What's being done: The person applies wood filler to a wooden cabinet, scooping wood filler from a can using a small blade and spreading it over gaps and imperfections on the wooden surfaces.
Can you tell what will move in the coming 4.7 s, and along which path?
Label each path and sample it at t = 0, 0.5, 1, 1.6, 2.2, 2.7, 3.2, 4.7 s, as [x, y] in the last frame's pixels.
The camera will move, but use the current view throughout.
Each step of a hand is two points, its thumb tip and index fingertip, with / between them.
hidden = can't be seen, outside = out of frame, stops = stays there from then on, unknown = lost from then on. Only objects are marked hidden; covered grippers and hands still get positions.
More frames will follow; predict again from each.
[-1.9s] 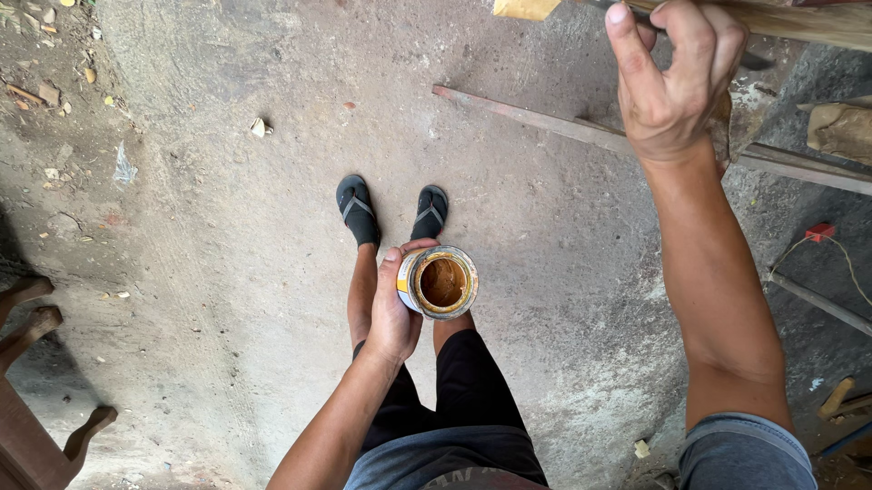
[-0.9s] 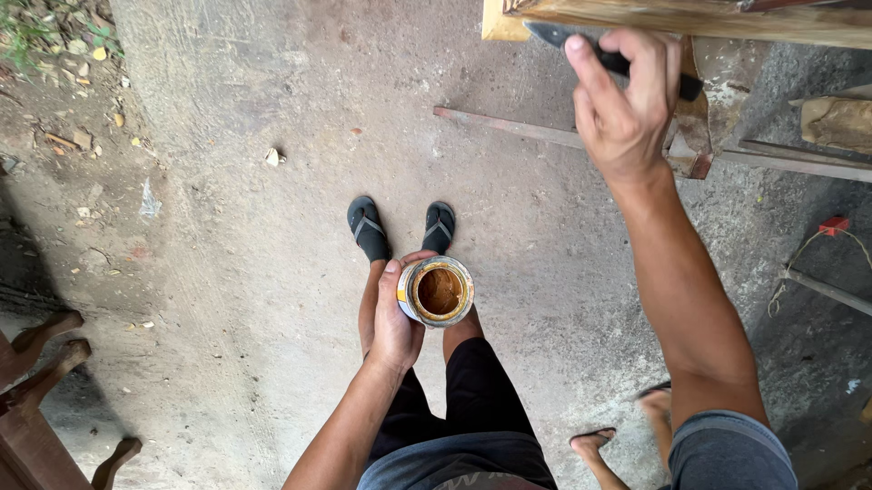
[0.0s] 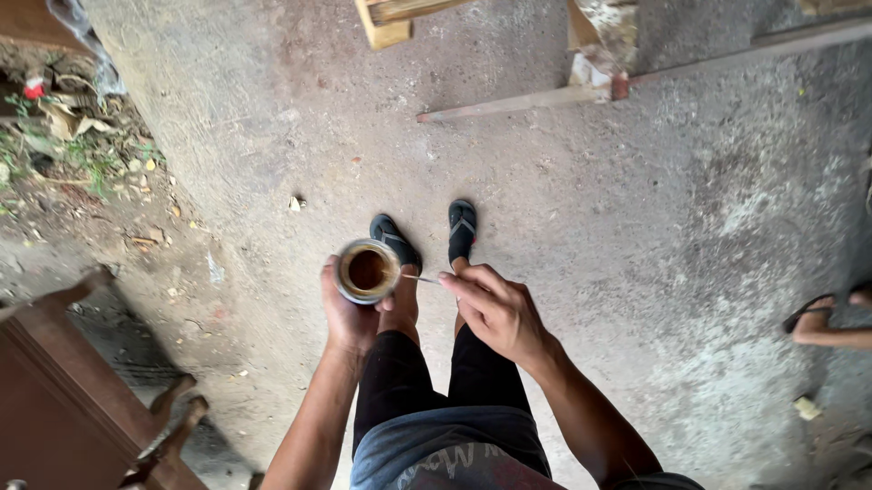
yellow can of wood filler: [368, 271] [401, 241] [459, 281] [456, 281] [469, 263] [481, 251] [460, 233] [444, 208]
small knife with black handle: [446, 283] [523, 303] [546, 305] [538, 308] [603, 326] [538, 287] [574, 268] [521, 166]
left hand: [328, 258]/[375, 254] [377, 225]/[422, 230] [430, 249]/[466, 271] [424, 254]/[462, 276] [428, 239]/[471, 237] [435, 225]/[474, 213] [409, 216]/[451, 204] [397, 218]/[428, 187]
right hand: [463, 295]/[445, 273] [512, 313]/[499, 291] [550, 312]/[546, 293] [547, 319]/[539, 301] [613, 338]/[618, 320] [552, 309]/[539, 273] [583, 275]/[578, 250] [536, 174]/[511, 151]

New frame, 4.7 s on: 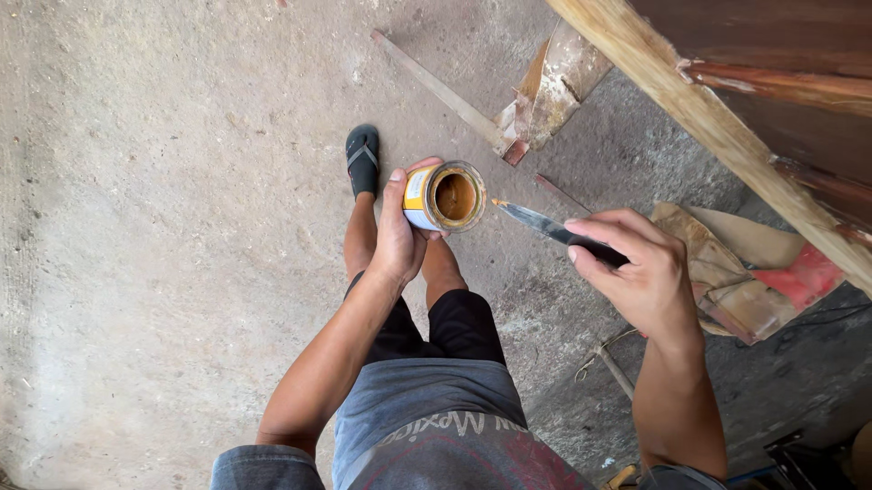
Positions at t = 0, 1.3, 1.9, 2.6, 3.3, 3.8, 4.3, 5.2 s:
yellow can of wood filler: [444, 196] [428, 217] stops
small knife with black handle: [570, 237] [576, 51] [674, 53] [665, 38] [649, 43] [660, 41] [682, 45] [685, 67]
left hand: [396, 169]/[440, 163] [378, 194]/[419, 184] stops
right hand: [574, 252]/[574, 221] [597, 54]/[591, 44] [662, 78]/[639, 46] [667, 59]/[648, 30] [644, 49]/[629, 26] [657, 54]/[634, 19] [673, 56]/[653, 19] [690, 83]/[662, 48]

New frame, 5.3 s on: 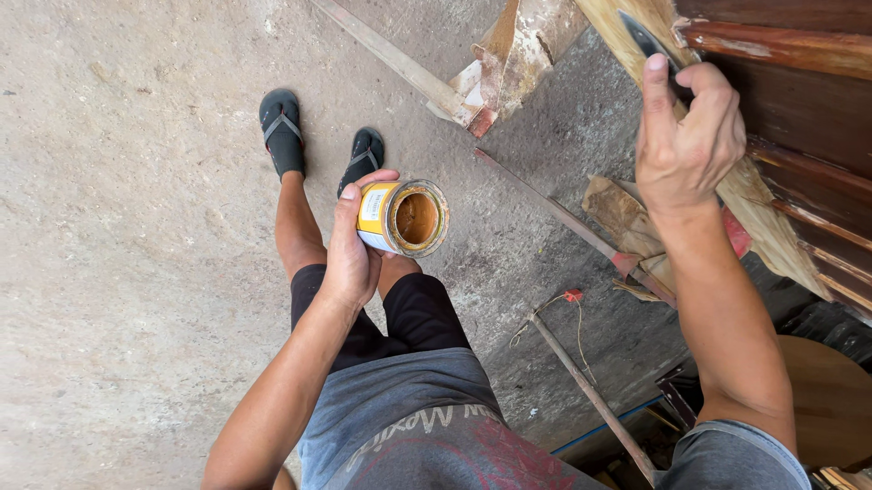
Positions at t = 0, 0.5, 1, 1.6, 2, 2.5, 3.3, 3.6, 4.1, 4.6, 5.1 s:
yellow can of wood filler: [403, 218] [406, 220] [404, 220] [402, 223] [403, 224] [403, 247] [411, 291] [386, 299] [366, 290] [408, 296] [399, 295]
small knife with black handle: [673, 80] [670, 85] [676, 80] [667, 82] [623, 130] [534, 269] [553, 282] [561, 297] [567, 301] [571, 314] [594, 290]
left hand: [346, 183]/[393, 176] [349, 184]/[396, 177] [345, 187]/[393, 179] [344, 190]/[392, 180] [348, 192]/[394, 183] [362, 214]/[410, 217] [394, 263]/[440, 290] [386, 275]/[423, 285] [366, 254]/[410, 264] [433, 241]/[458, 279] [436, 252]/[447, 272]
right hand: [666, 86]/[656, 58] [664, 93]/[652, 64] [670, 93]/[660, 56] [668, 101]/[657, 59] [629, 155]/[631, 127] [534, 277]/[538, 259] [552, 289]/[563, 274] [560, 301]/[573, 287] [562, 303]/[585, 293] [563, 313]/[582, 309] [585, 288]/[605, 289]

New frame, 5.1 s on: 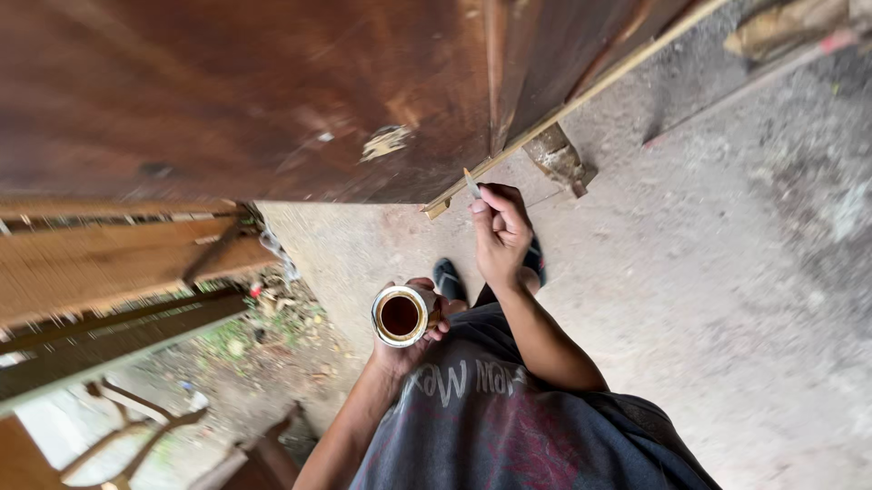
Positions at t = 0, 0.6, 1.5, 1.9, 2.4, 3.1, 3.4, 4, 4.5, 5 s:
small knife with black handle: [481, 199] [496, 183] [498, 175] [488, 176] [493, 176] [498, 168] [486, 166] [494, 167] [492, 166] [503, 163]
left hand: [394, 284]/[429, 283] [409, 281]/[445, 291] stops
right hand: [478, 204]/[480, 192] [488, 191]/[499, 174] [491, 189]/[504, 169] [478, 190]/[487, 173] [481, 187]/[493, 171] [481, 176]/[494, 165] [480, 179]/[489, 159] [483, 180]/[494, 163] [489, 179]/[504, 163] [490, 174]/[504, 154]

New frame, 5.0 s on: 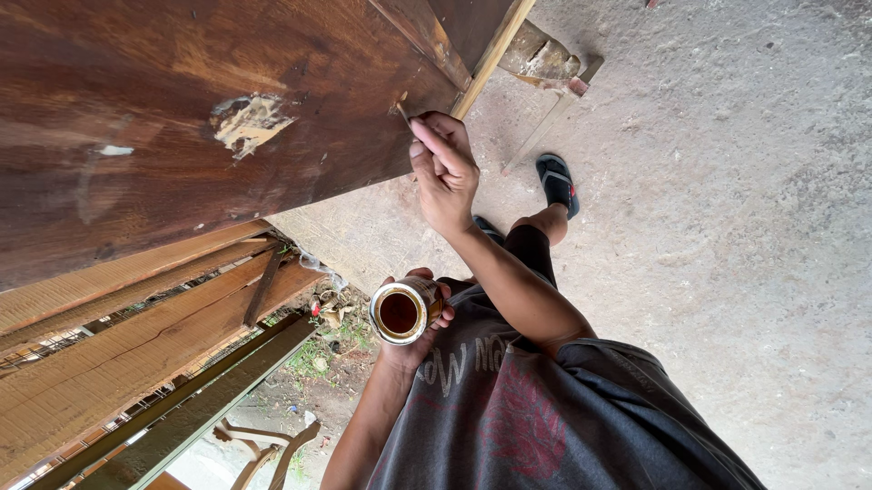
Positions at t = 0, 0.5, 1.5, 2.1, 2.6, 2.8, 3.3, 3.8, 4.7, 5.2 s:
small knife with black handle: [414, 131] [420, 122] [361, 114] [356, 109] [348, 110] [355, 101] [363, 90] [357, 102] [376, 73] [379, 70]
right hand: [409, 146]/[409, 122] [416, 148]/[414, 129] [365, 146]/[363, 110] [368, 130]/[357, 98] [356, 133]/[349, 98] [364, 122]/[357, 90] [375, 118]/[364, 90] [369, 117]/[356, 91] [389, 94]/[377, 65] [399, 80]/[377, 68]

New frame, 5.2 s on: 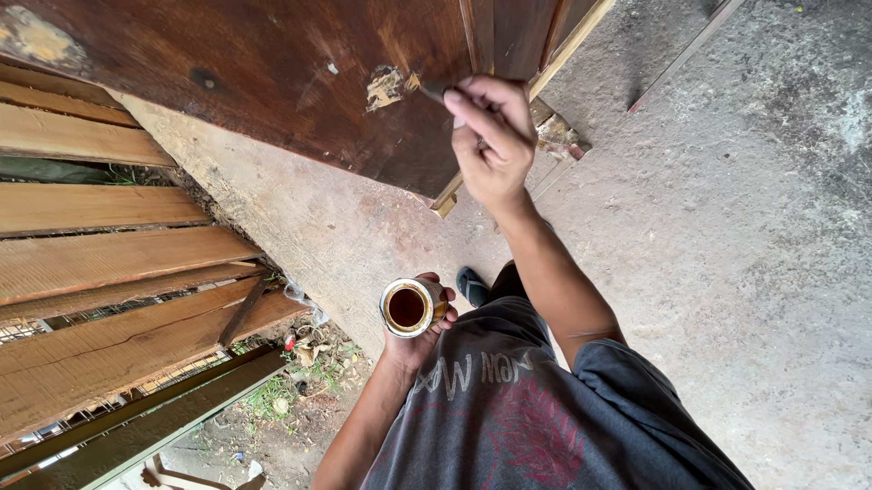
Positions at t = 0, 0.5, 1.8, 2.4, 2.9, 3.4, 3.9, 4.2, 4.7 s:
small knife with black handle: [447, 99] [432, 91] [434, 116] [437, 118] [448, 118] [441, 118] [444, 119] [438, 125] [460, 102]
right hand: [460, 111]/[448, 97] [452, 110]/[438, 93] [445, 139]/[439, 109] [444, 140]/[441, 111] [460, 140]/[458, 110] [452, 144]/[450, 116] [457, 137]/[453, 113] [448, 138]/[440, 119] [451, 127]/[449, 104]

